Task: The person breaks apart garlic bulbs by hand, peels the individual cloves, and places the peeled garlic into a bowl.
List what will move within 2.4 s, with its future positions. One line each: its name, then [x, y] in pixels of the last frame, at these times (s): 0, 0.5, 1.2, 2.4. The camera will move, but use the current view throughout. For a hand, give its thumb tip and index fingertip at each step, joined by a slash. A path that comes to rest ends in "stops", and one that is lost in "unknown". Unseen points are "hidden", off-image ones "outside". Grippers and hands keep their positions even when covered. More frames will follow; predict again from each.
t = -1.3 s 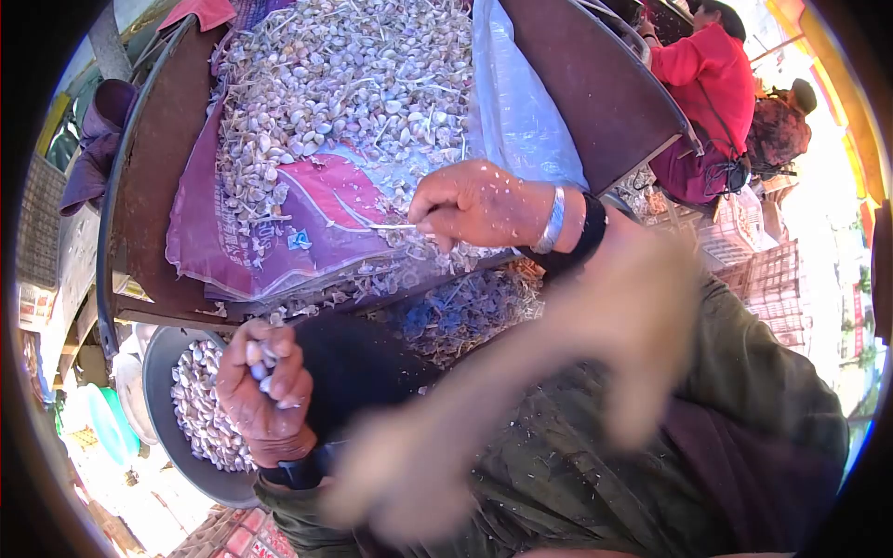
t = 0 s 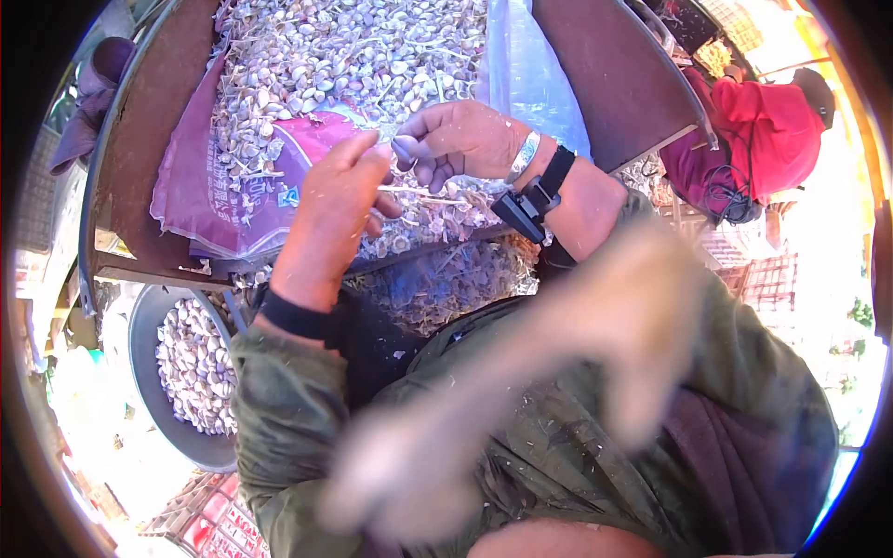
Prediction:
purplish garlic clove: [403, 148] [410, 200] hidden hidden
garlic piece with pale stem: hidden hidden [440, 126] [418, 183]
left hand: [384, 151]/[390, 143] [416, 196]/[421, 198] [534, 516]/[562, 495] [406, 189]/[428, 201]
right hand: [412, 147]/[398, 149] [427, 204]/[425, 205] [449, 143]/[443, 136] [425, 177]/[417, 167]

